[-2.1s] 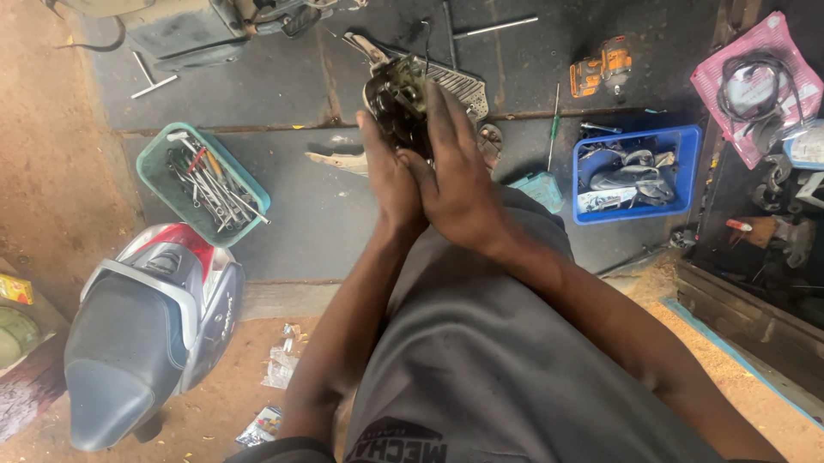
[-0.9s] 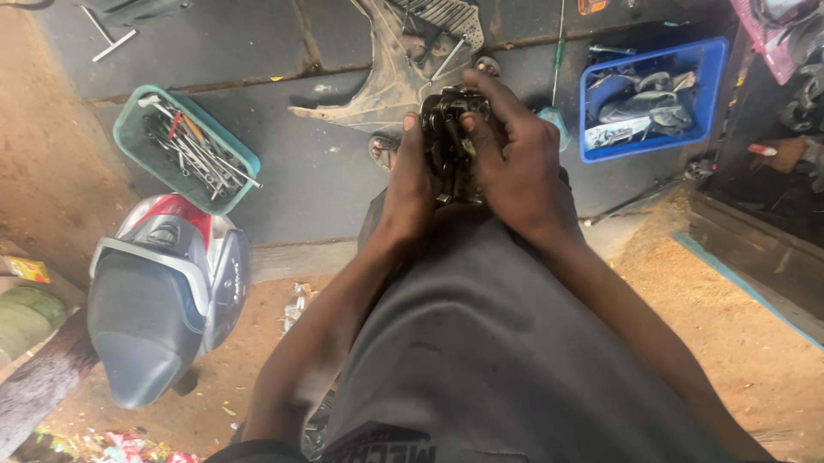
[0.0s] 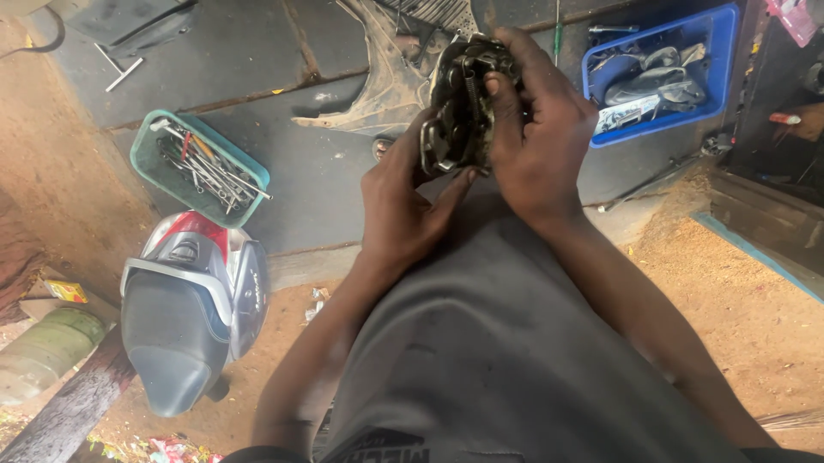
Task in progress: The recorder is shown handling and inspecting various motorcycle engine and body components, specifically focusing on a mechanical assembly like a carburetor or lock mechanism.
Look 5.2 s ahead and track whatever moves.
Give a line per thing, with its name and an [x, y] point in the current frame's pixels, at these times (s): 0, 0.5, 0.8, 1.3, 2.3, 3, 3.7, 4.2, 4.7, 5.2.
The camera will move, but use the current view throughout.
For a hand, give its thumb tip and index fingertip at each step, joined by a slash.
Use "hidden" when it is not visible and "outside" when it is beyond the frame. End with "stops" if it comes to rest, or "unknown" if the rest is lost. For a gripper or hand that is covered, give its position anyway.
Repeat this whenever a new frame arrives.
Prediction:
metal latch mechanism with spring: [466, 105] [465, 107] [472, 99] [470, 109] [468, 134] [425, 210] [432, 221] [429, 206] [426, 190] [430, 191]
left hand: [469, 170]/[430, 105] [454, 157]/[423, 112] [442, 157]/[444, 122] [428, 147]/[467, 126] [433, 171]/[462, 145] [426, 207]/[432, 166] [425, 207]/[402, 174] [414, 179]/[396, 160] [411, 162]/[385, 155] [411, 171]/[385, 166]
right hand: [491, 76]/[503, 32] [494, 78]/[509, 39] [494, 76]/[513, 40] [489, 79]/[503, 44] [495, 101]/[505, 65] [428, 191]/[433, 163] [450, 248]/[427, 176] [435, 253]/[427, 163] [436, 230]/[435, 145] [428, 232]/[434, 148]

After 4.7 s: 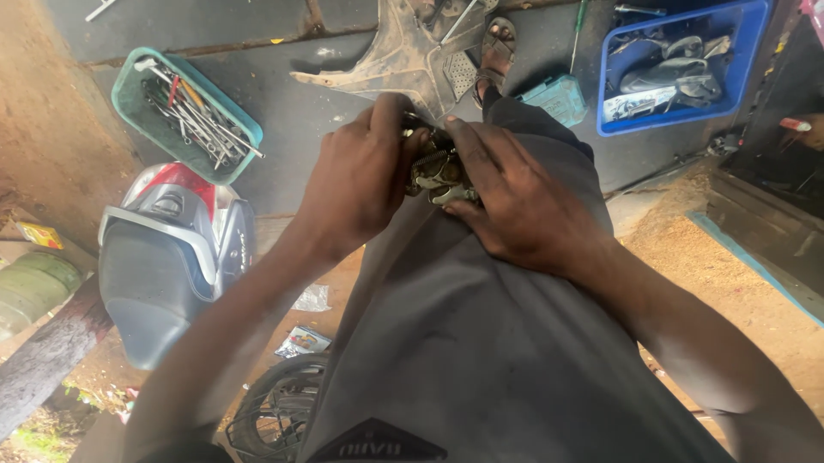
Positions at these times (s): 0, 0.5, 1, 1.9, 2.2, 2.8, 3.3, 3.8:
metal latch mechanism with spring: [438, 167] [442, 169] [447, 166] [460, 148] [460, 149] [465, 144] stops
left hand: [424, 134]/[395, 126] [422, 145]/[393, 137] [424, 139]/[401, 127] [425, 127]/[410, 125] [423, 126]/[405, 127] [426, 124]/[407, 124] stops
right hand: [445, 211]/[452, 117] [437, 212]/[451, 121] [441, 215]/[454, 121] [482, 184]/[495, 110] [479, 185]/[491, 116] [472, 182]/[499, 123] [461, 179]/[497, 126] [460, 175]/[500, 151]

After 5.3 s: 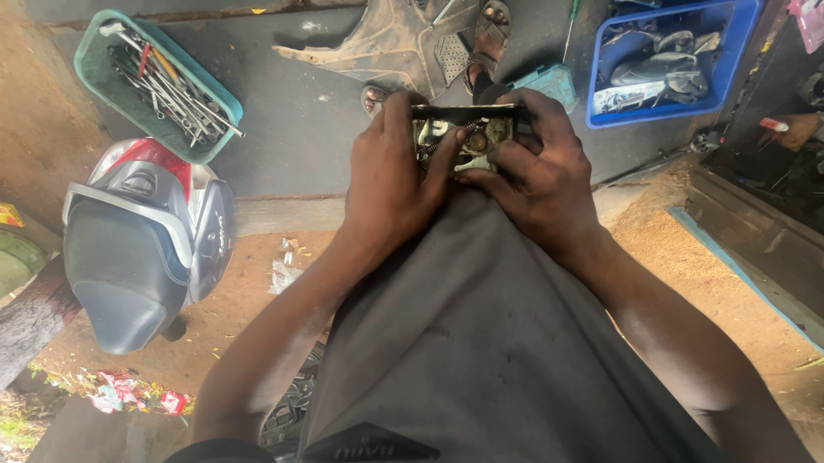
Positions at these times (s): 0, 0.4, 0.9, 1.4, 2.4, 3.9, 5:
metal latch mechanism with spring: [466, 139] [470, 136] [465, 129] [437, 142] [465, 96] [433, 79] [463, 45]
left hand: [458, 129]/[421, 106] [443, 105]/[430, 102] [421, 81]/[425, 60] [469, 30]/[442, 46] [428, 98]/[457, 70] [365, 46]/[445, 36] outside
right hand: [463, 175]/[488, 151] [462, 173]/[491, 152] [457, 173]/[506, 100] [454, 131]/[452, 86] [482, 82]/[464, 71] [425, 148]/[467, 36] [430, 134]/[517, 18]

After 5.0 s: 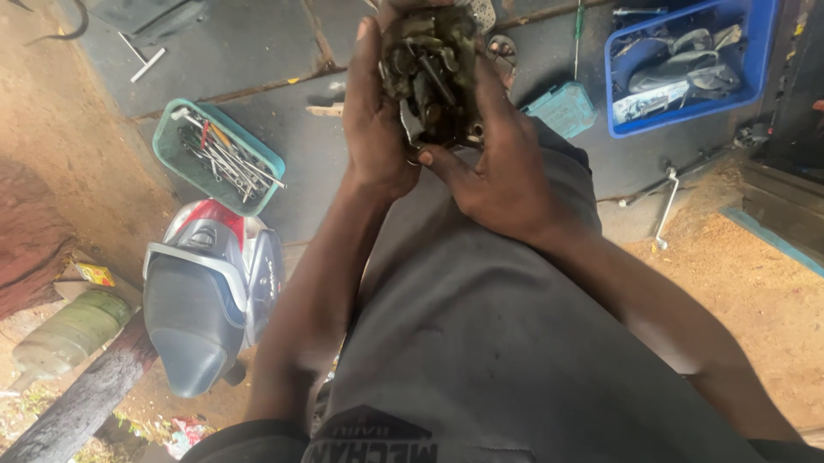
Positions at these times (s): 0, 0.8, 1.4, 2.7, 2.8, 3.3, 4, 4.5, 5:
metal latch mechanism with spring: [431, 80] [446, 72] [457, 79] [447, 103] [450, 98] [486, 119] [438, 103] [502, 105] [461, 85]
left hand: [359, 28]/[435, 20] [363, 17]/[458, 8] [369, 19]/[475, 16] [291, 51]/[473, 41] [282, 57]/[480, 43] [319, 128]/[515, 79] [302, 81]/[454, 32] [439, 130]/[528, 26] [358, 29]/[481, 11]
right hand: [418, 158]/[477, 50] [431, 154]/[495, 38] [441, 145]/[513, 47] [427, 184]/[525, 82] [426, 185]/[526, 86] [447, 193]/[576, 102] [434, 196]/[516, 67] [468, 180]/[559, 78] [454, 176]/[532, 50]

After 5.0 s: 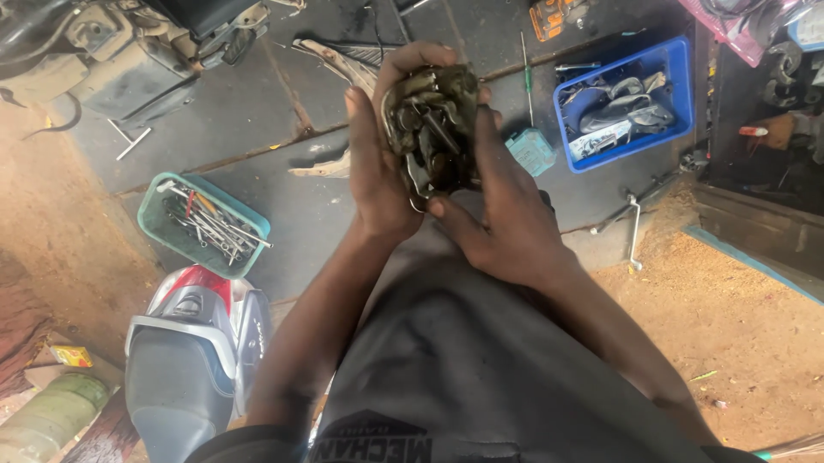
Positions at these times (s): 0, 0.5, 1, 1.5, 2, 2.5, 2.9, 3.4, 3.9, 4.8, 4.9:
metal latch mechanism with spring: [431, 132] [425, 115] [431, 111] [418, 108] [420, 110] [422, 146] [425, 152] [450, 125] [441, 133] stops
left hand: [342, 91]/[442, 75] [345, 88]/[425, 56] [357, 90]/[424, 56] [336, 80]/[420, 47] [343, 87]/[420, 44] [340, 119]/[427, 90] [360, 129]/[428, 98] [443, 132]/[432, 83] [436, 147]/[421, 101] stops
right hand: [432, 211]/[490, 104] [429, 184]/[479, 83] [427, 168]/[475, 76] [425, 181]/[472, 79] [425, 179]/[475, 76] [444, 167]/[450, 114] [445, 149]/[450, 133] [460, 128]/[469, 105] [451, 131]/[467, 84] [454, 125]/[467, 78] [452, 121]/[460, 81]

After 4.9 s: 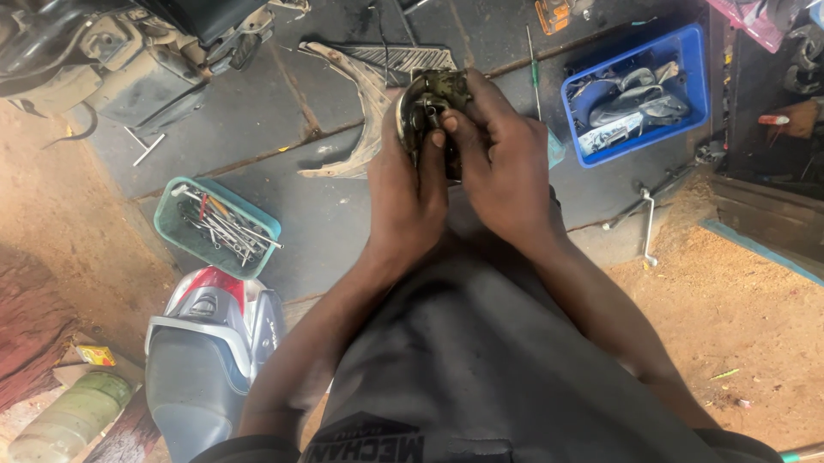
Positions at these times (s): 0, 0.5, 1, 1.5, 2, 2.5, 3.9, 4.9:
metal latch mechanism with spring: [435, 120] [438, 115] [414, 117] [437, 128] [441, 134] [446, 125] [453, 111] [447, 111]
left hand: [436, 133]/[420, 91] [438, 130]/[424, 85] [351, 89]/[402, 65] [390, 102]/[429, 81] [394, 111]/[433, 100] [403, 132]/[450, 108] [427, 159]/[412, 114] [437, 160]/[412, 133]
right hand: [449, 111]/[456, 70] [453, 105]/[462, 63] [410, 181]/[462, 64] [441, 127]/[452, 51] [448, 115]/[450, 63] [460, 89]/[469, 51] [474, 80]/[490, 46] [467, 81]/[483, 47]

